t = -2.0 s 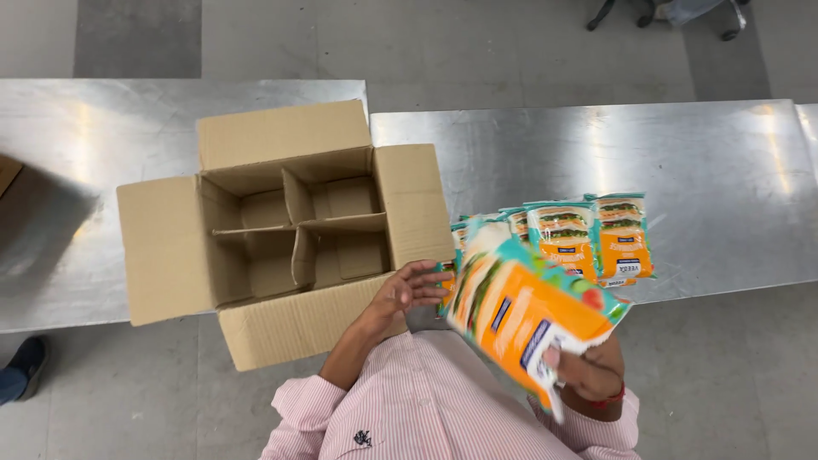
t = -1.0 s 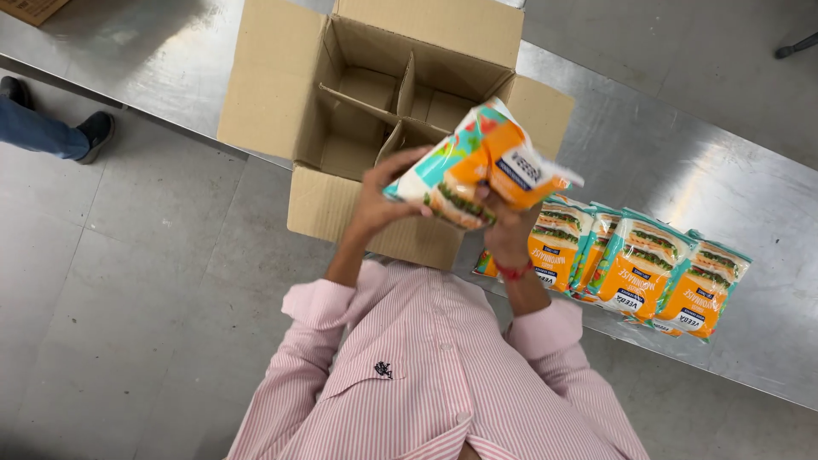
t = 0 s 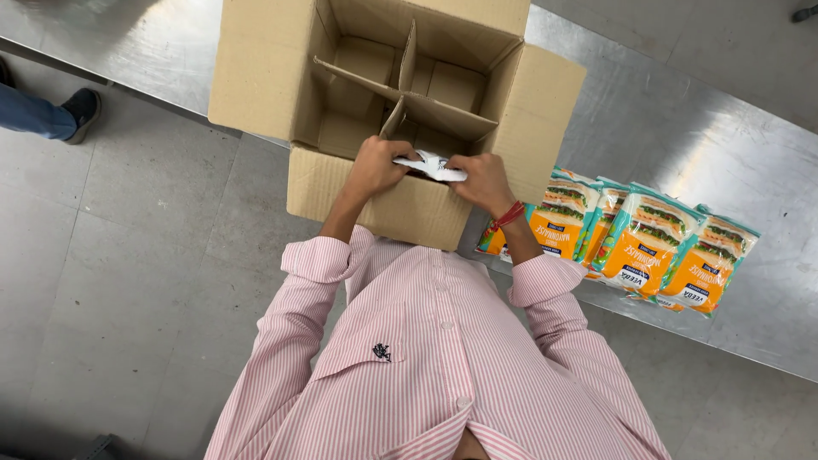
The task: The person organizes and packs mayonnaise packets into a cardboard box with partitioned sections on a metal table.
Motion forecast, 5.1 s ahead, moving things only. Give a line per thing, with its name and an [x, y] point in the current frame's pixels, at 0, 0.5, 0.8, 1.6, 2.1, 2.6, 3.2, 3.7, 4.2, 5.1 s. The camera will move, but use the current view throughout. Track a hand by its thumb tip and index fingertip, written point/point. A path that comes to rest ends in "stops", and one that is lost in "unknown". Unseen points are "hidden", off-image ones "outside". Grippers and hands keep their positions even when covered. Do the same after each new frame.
orange and teal mayonnaise packet: [431, 166] [435, 171] [434, 178] [428, 179] [430, 183] [428, 181] [449, 199] stops
orange and teal mayonnaise packet: [557, 220] [557, 220] [551, 219] [553, 197] [568, 243] [525, 170] [430, 150] [439, 148] [446, 156] [455, 194]
left hand: [407, 165]/[417, 154] [407, 179]/[410, 171] [405, 185]/[407, 178] [400, 187]/[403, 181] [401, 190]/[403, 184] [413, 187]/[414, 182] [422, 186]/[424, 153] [415, 174]/[429, 154] [438, 149]/[434, 142] [435, 166]/[421, 166]
right hand: [450, 178]/[448, 168] [560, 162]/[570, 162] [523, 219]/[581, 207] [533, 215]/[540, 205] [573, 258]/[595, 238] [552, 185]/[577, 161] [460, 165]/[465, 160] [453, 143]/[447, 145] [421, 140]/[428, 154] [427, 177]/[432, 188]

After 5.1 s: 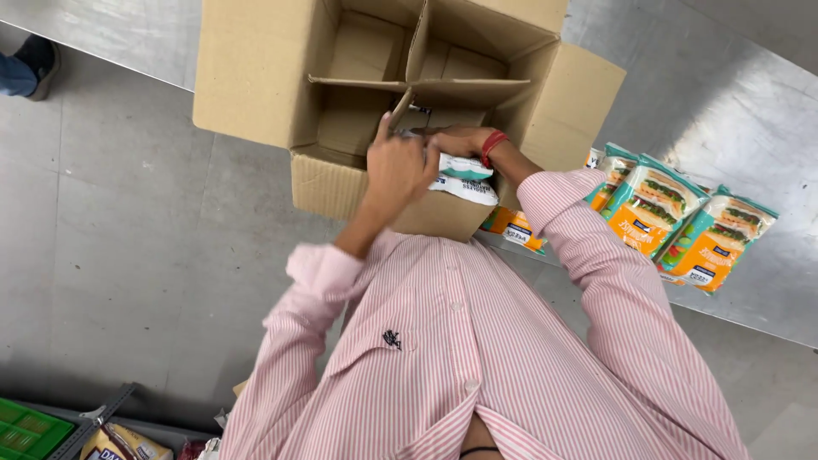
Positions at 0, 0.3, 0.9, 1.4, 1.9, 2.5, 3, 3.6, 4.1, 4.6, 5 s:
orange and teal mayonnaise packet: [460, 167] [451, 177] [409, 159] [434, 161] [435, 156] [433, 151] [430, 148] [437, 159] [396, 154] [420, 149] [420, 149]
orange and teal mayonnaise packet: [515, 226] [515, 226] [515, 226] [515, 226] [542, 199] [521, 204] [530, 217] [615, 173] [418, 117] [434, 106] [440, 119]
left hand: [439, 139]/[422, 137] [467, 128]/[441, 122] [462, 109]/[438, 124] [467, 142]/[446, 126] [470, 140]/[450, 135] [469, 138]/[447, 149] [465, 136]/[446, 150] [466, 143]/[445, 128] [474, 169]/[459, 169] [402, 127]/[422, 104] [413, 111]/[434, 105]
right hand: [428, 142]/[433, 151] [434, 155]/[435, 149] [431, 151]/[430, 147] [562, 199]/[554, 192] [527, 184]/[552, 186] [522, 174]/[515, 166] [521, 213]/[521, 201] [594, 191]/[611, 163] [435, 122]/[434, 110] [450, 122]/[438, 114] [412, 87]/[415, 93]

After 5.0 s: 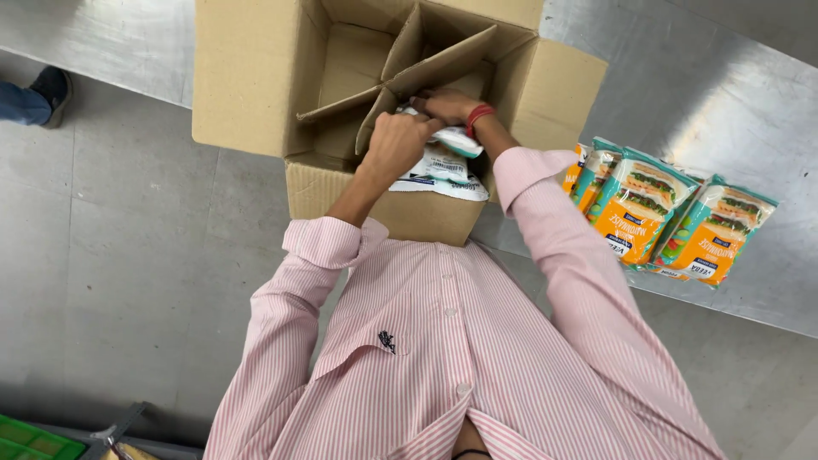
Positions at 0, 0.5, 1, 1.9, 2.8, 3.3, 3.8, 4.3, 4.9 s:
orange and teal mayonnaise packet: [441, 165] [441, 165] [441, 165] [450, 155] [458, 162] stops
orange and teal mayonnaise packet: [447, 135] [430, 140] [461, 129] [461, 129] [461, 129] [461, 129] [483, 136] [464, 140] [468, 147]
orange and teal mayonnaise packet: [638, 208] [638, 208] [638, 208] [638, 208] [638, 208] [638, 208] [638, 208] [638, 208] [616, 199]
cardboard cross divider: [385, 86] [390, 93] [397, 92] [403, 91] [401, 99] [399, 98] [406, 89] [386, 103] [386, 103]
left hand: [419, 126]/[441, 120] [457, 63]/[459, 36] [457, 118]/[465, 112] [429, 158]/[439, 143] [462, 149]/[454, 94] [470, 160]/[453, 91] [470, 163]/[452, 104] [438, 157]/[442, 113] [434, 156]/[440, 117]
right hand: [417, 100]/[421, 105] [425, 121]/[425, 125] [471, 123]/[462, 126] [434, 90]/[423, 87] [435, 101]/[439, 103] [431, 106]/[445, 116] [460, 106]/[460, 101] [600, 150]/[605, 144] [629, 194]/[636, 191]

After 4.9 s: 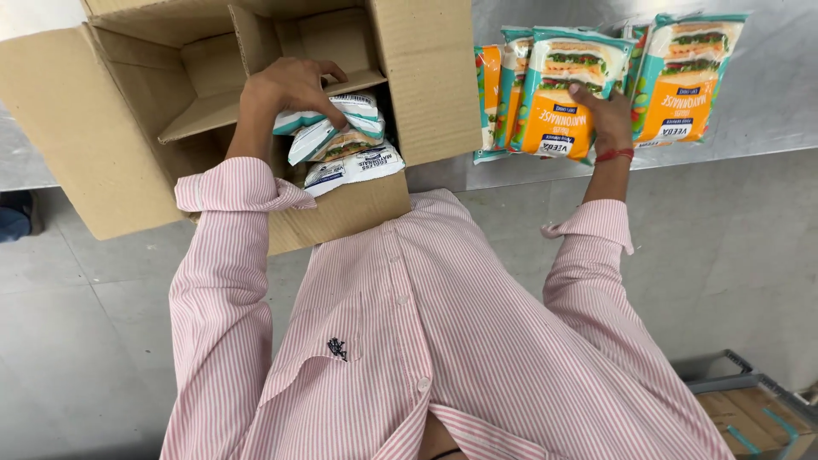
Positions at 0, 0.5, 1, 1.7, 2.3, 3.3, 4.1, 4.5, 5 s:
orange and teal mayonnaise packet: [345, 115] [337, 117] [330, 117] [319, 148] stops
orange and teal mayonnaise packet: [565, 96] [550, 108] outside [313, 56] [341, 51] [335, 100] [342, 101] [355, 106] [352, 99]
orange and teal mayonnaise packet: [514, 89] [514, 89] [514, 89] [514, 89] [514, 89] [512, 128] [623, 69] [608, 33] [275, 23]
left hand: [337, 131]/[336, 83] [337, 132]/[337, 83] [347, 124]/[346, 76] [345, 87]/[315, 55] [327, 77]/[346, 36] [351, 56]/[342, 58] [361, 72]/[358, 80] [364, 73]/[363, 77] [359, 66]/[365, 48]
right hand: [573, 87]/[585, 79] [559, 106]/[569, 83] [504, 1]/outside [351, 26]/[352, 28] outside [514, 121]/[523, 106] [656, 88]/[713, 52] [682, 47]/[710, 31] [317, 19]/[326, 15]

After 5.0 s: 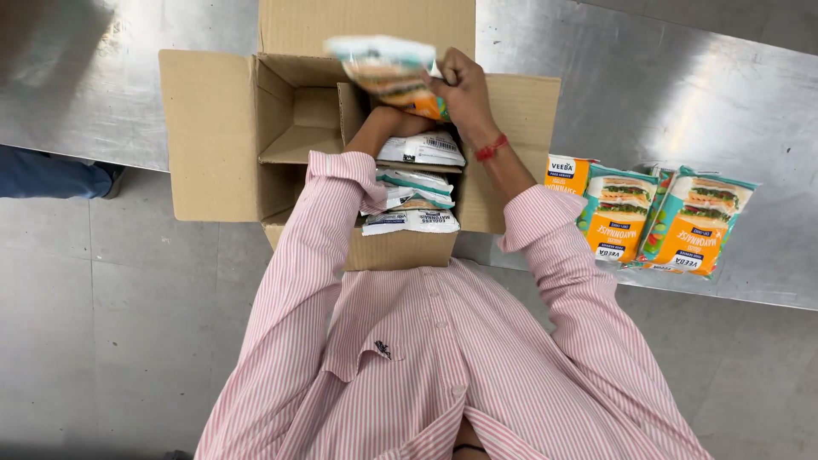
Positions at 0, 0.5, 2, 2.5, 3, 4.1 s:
orange and teal mayonnaise packet: [394, 77] [404, 88] [415, 97] [402, 89] [407, 110] [413, 137]
left hand: [436, 125]/[443, 113] [439, 124]/[436, 115] [444, 127]/[440, 121] [440, 127]/[440, 120] [419, 77]/[423, 91] [434, 112]/[430, 117]
right hand: [431, 80]/[441, 78] [432, 99]/[440, 70] [580, 177]/[606, 169] [431, 101]/[427, 75] [441, 115]/[421, 104] [584, 183]/[597, 184]

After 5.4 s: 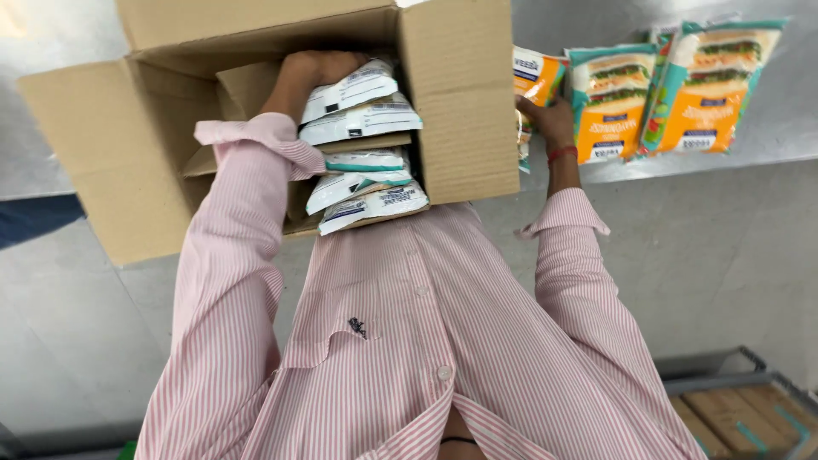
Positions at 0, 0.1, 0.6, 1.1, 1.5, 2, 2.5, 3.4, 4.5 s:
orange and teal mayonnaise packet: [351, 89] [353, 91] [373, 94] [371, 86] [385, 90] [327, 80] stops
orange and teal mayonnaise packet: [534, 92] [531, 92] [535, 120] [629, 110] [300, 25] [291, 65] [307, 24] [333, 31] [340, 42]
cardboard cross divider: [240, 112] [240, 112] [240, 112] [240, 112] [240, 112] [240, 112] [240, 112] [240, 112] [274, 114]
left hand: [366, 64]/[373, 64] [367, 61]/[372, 63] [375, 57]/[372, 55] [379, 55]/[375, 53] [384, 57]/[391, 43] [312, 85]/[310, 77] [305, 25]/[312, 8] [320, 28]/[330, 14] [302, 103]/[284, 115]
right hand: [518, 100]/[538, 93] [517, 102]/[527, 93] [529, 118]/[531, 108] [754, 97]/[762, 106] [376, 35]/[386, 4] [379, 55]/[377, 41] [355, 39]/outside [379, 35]/[363, 13] [369, 165]/[354, 118]

